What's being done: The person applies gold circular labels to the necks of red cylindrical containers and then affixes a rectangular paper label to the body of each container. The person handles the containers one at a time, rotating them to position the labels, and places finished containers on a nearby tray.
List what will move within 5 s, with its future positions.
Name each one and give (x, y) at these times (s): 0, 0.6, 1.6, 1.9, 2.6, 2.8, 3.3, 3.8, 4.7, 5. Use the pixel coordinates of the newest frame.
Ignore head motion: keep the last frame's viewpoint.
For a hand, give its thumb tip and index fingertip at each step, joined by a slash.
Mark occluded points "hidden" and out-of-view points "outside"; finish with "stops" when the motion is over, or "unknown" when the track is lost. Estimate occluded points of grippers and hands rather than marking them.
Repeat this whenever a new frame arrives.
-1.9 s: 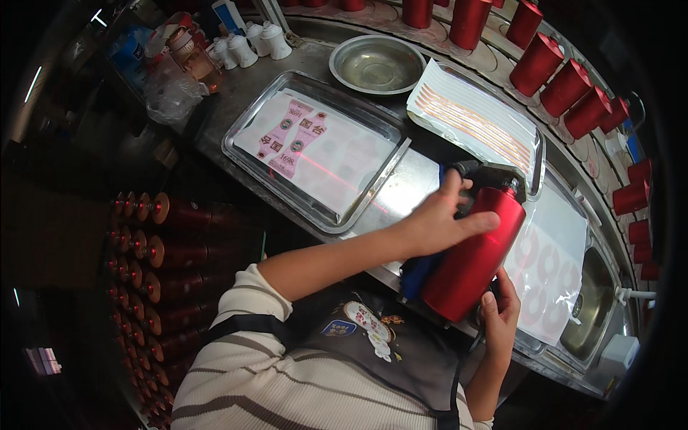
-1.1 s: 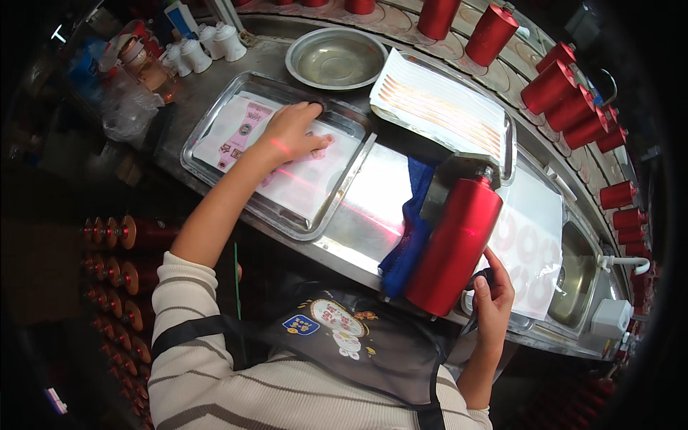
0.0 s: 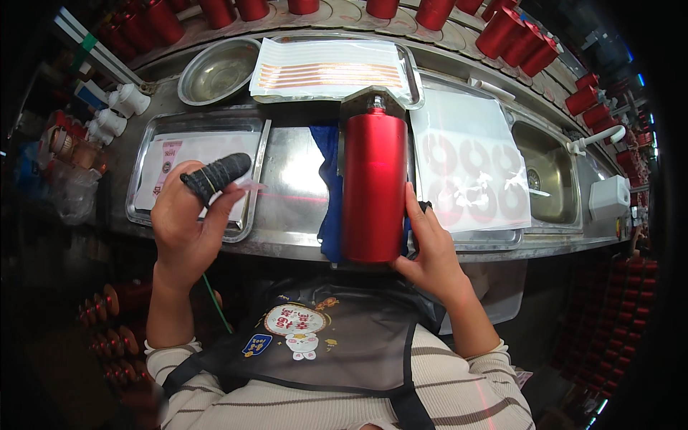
pink label decal with gold lettering: (249, 188) (368, 192) (376, 190) (375, 188) (375, 184) (379, 186) (379, 191) stops
dark blue squeegee card: (431, 257) (424, 242) hidden hidden hidden hidden hidden hidden (432, 271) (429, 271)
left hand: (234, 191)/(228, 168) (379, 132)/(375, 113) (374, 241)/(339, 160) (371, 242)/(332, 159) (375, 239)/(338, 158) (381, 247)/(379, 177) (379, 253)/(380, 182) (379, 252)/(378, 176) (355, 226)/(346, 154) (365, 239)/(356, 166)
right hand: (396, 254)/(410, 182) (390, 234)/(423, 168) (382, 246)/(414, 166) (394, 224)/(415, 151) (383, 201)/(401, 126) (382, 229)/(390, 156) (385, 241)/(389, 170) (388, 255)/(393, 181) (399, 231)/(403, 167) (392, 240)/(399, 167)

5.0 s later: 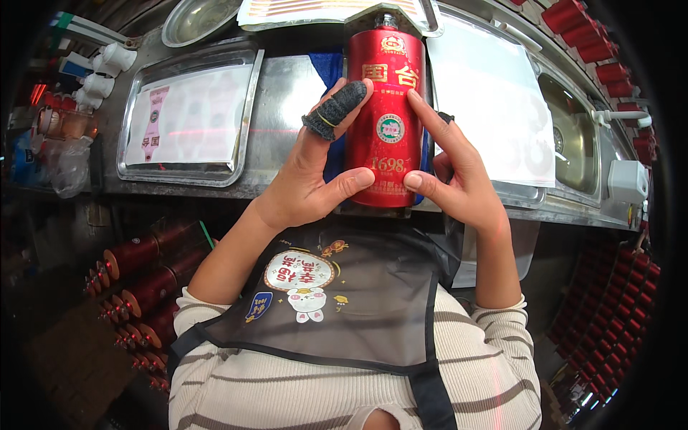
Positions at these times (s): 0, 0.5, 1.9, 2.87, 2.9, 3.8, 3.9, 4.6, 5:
dark blue squeegee card: (448, 224) (450, 228) (438, 213) hidden hidden hidden hidden hidden hidden
right hand: (406, 183)/(415, 98) (407, 175)/(414, 94) (394, 169)/(408, 82) (393, 168)/(407, 78) (393, 168)/(407, 78) (399, 173)/(408, 90) (393, 177)/(404, 92) (397, 166)/(408, 81) (394, 156)/(405, 71)

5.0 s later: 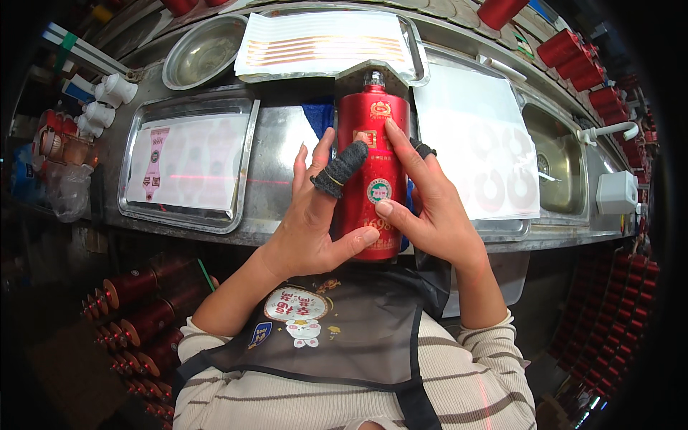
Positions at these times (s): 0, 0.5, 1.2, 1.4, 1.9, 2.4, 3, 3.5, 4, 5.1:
pink label decal with gold lettering: (378, 185) (379, 182) (378, 176) (377, 174) (378, 173) (379, 173) (380, 174) (378, 179) (378, 187) (374, 160)
dark blue squeegee card: hidden hidden (432, 270) (428, 269) (429, 268) (430, 270) (441, 252) (386, 212) (360, 105) (391, 173)
left hand: (374, 235)/(362, 151) (370, 239)/(354, 154) (356, 217)/(326, 133) (364, 226)/(328, 133) (362, 225)/(328, 132) (362, 231)/(328, 135) (366, 234)/(327, 139) (371, 251)/(330, 158) (374, 255)/(329, 160) (349, 228)/(311, 154)
right hand: (381, 208)/(391, 126) (383, 221)/(394, 141) (400, 220)/(412, 144) (393, 227)/(409, 147) (395, 227)/(409, 144) (392, 231)/(410, 143) (428, 194)/(432, 141) (392, 203)/(392, 179) (360, 114)/(351, 89) (392, 203)/(391, 199)

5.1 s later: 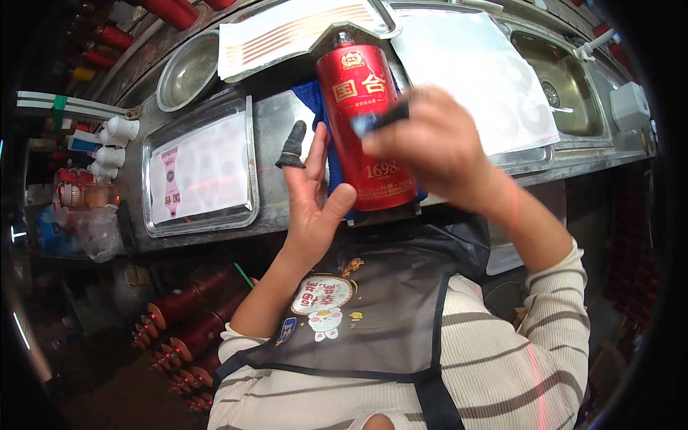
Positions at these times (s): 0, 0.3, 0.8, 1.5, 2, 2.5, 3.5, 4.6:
pink label decal with gold lettering: (365, 116) (370, 130) (372, 133) (369, 128) (373, 123) (367, 130) stops
dark blue squeegee card: (380, 119) (418, 195) (446, 182) (430, 146) (361, 191) (421, 178) (445, 166) (392, 231)
left hand: (357, 188)/(306, 130) (352, 194)/(311, 144) (374, 185)/(342, 134) (377, 214)/(354, 196) (371, 217)/(330, 166) (372, 190)/(347, 146) (359, 183)/(350, 146) (342, 163)/(339, 146)
right hand: (393, 151)/(385, 143) (412, 208)/(409, 195) (436, 164)/(449, 154) (417, 153)/(419, 135) (370, 229)/(350, 219) (419, 161)/(436, 148) (434, 141)/(445, 140) (398, 228)/(392, 228)

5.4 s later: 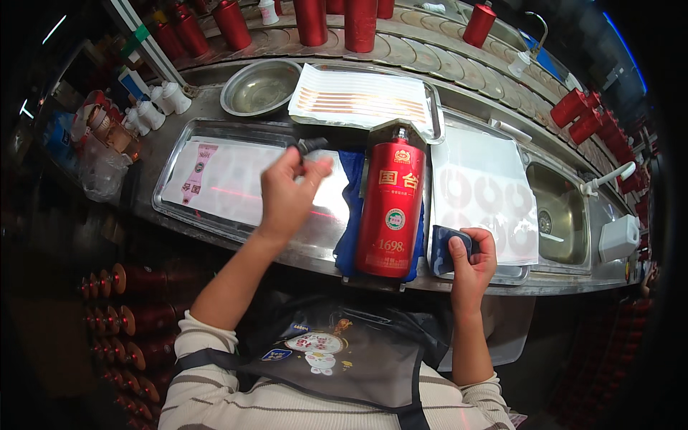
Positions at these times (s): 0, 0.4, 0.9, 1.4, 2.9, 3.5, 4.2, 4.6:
dark blue squeegee card: (449, 249) (446, 240) (453, 220) (470, 221) (440, 314) stops
thin gold strip decal: hidden (355, 118) (352, 114) (381, 116) (386, 268) stops
left hand: (330, 162)/(316, 155) (297, 113)/(272, 97) (291, 105)/(272, 89) (343, 87)/(326, 78) (352, 259)/(342, 224) (356, 260)/(346, 230) stops
right hand: (453, 236)/(460, 225) (457, 230)/(455, 220) (466, 209)/(462, 200) (469, 181)/(464, 176) (424, 270)/(426, 276) stops

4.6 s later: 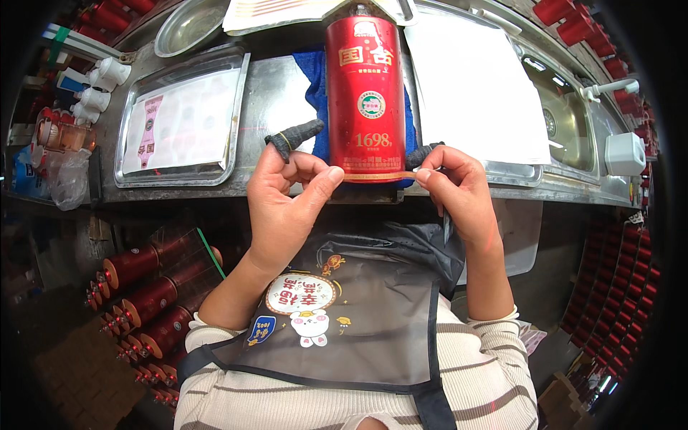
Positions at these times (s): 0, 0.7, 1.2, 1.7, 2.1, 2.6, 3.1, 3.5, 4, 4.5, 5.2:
red cylindrical bottle: (365, 98) (365, 98) (365, 98) (365, 98) (366, 100) (368, 100) (374, 101) (375, 100) (375, 100) (387, 97) (368, 99)
pink label decal with gold lettering: (371, 99) (371, 99) (371, 99) (371, 99) (372, 100) (380, 100) (390, 97) (391, 96) (392, 96) (406, 93) (376, 99)
dark blue squeegee card: (446, 224) (451, 228) (443, 224) (438, 224) (447, 215) (432, 229) (437, 230) (438, 229) (440, 228) (442, 226) (431, 231)
thin gold strip decal: (377, 175) (378, 176) (377, 176) (371, 177) (378, 177) (378, 176) (389, 175) (391, 174) (381, 170) (396, 170) (382, 176)
left hand: (337, 171)/(318, 137) (336, 171)/(316, 133) (340, 170)/(319, 138) (328, 166)/(314, 140) (345, 174)/(320, 121) (336, 164)/(334, 122) (367, 171)/(355, 148) (356, 165)/(348, 129) (371, 172)/(354, 133) (345, 194)/(340, 157) (365, 219)/(346, 199)
right hand: (419, 170)/(423, 179) (425, 173)/(431, 181) (416, 169)/(422, 177) (411, 171)/(415, 175) (438, 162)/(433, 150) (407, 169)/(420, 144) (413, 167)/(427, 144) (415, 167)/(429, 143) (415, 166)/(429, 143) (418, 166)/(430, 142) (403, 167)/(419, 142)

